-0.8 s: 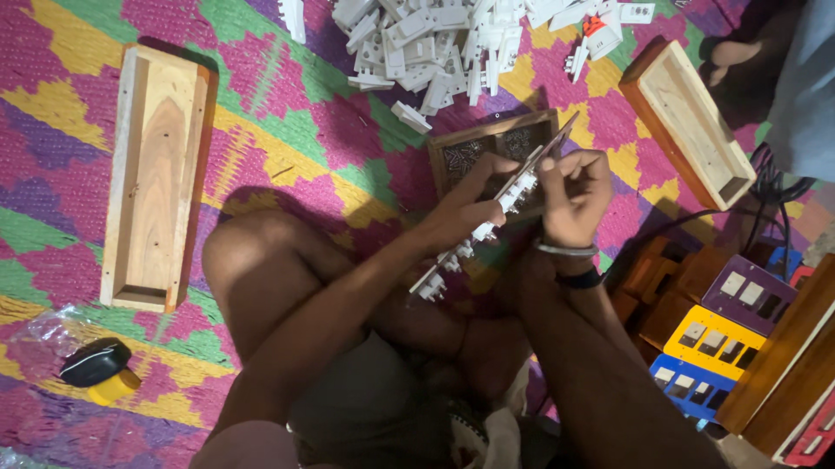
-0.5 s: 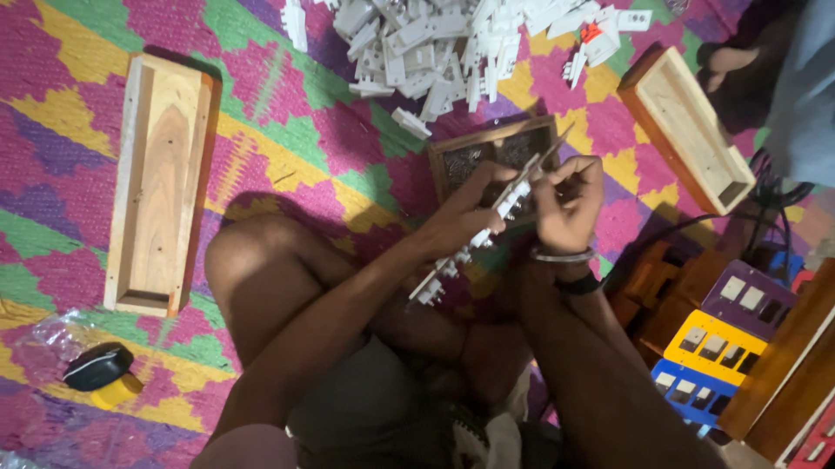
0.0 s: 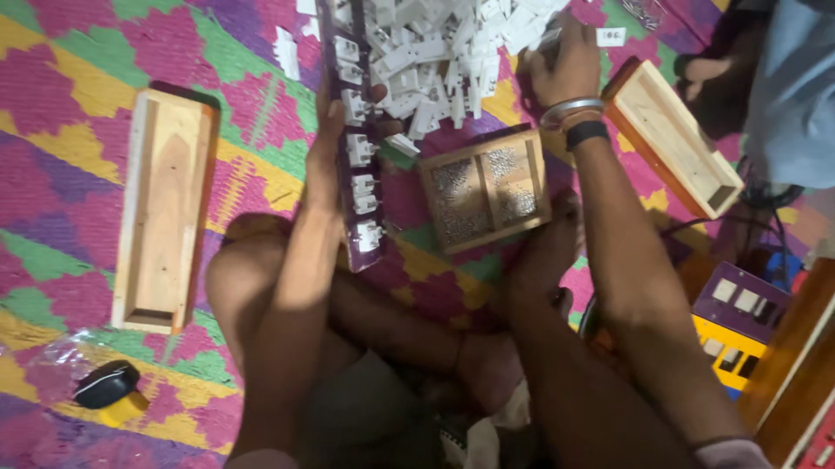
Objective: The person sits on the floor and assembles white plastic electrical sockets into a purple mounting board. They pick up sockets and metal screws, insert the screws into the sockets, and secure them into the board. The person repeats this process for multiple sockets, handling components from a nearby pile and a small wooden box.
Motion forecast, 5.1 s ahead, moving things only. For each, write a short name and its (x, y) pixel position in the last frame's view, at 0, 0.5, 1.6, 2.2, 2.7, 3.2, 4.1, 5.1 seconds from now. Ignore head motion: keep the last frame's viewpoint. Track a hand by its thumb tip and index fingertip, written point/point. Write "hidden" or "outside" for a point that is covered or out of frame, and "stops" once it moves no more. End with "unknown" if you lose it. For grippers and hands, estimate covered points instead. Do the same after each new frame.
purple mounting board: (350, 111) (293, 104) (429, 181) (414, 159) (421, 172) (425, 182) (417, 170) (431, 185)
white five-pin socket: hidden hidden (506, 153) (484, 143) (484, 143) (484, 143) (484, 143) (494, 162)
left hand: (334, 105)/(341, 67) (250, 87)/(287, 52) (440, 216)/(461, 134) (429, 192)/(436, 105) (431, 204)/(450, 123) (432, 208)/(459, 133) (428, 185)/(446, 117) (445, 190)/(468, 137)
right hand: (519, 47)/outside (398, 145)/(384, 89) (535, 176)/(532, 170) (475, 227)/(474, 210) (533, 180)/(531, 182) (525, 179)/(527, 172) (467, 221)/(477, 217) (533, 148)/(534, 144)

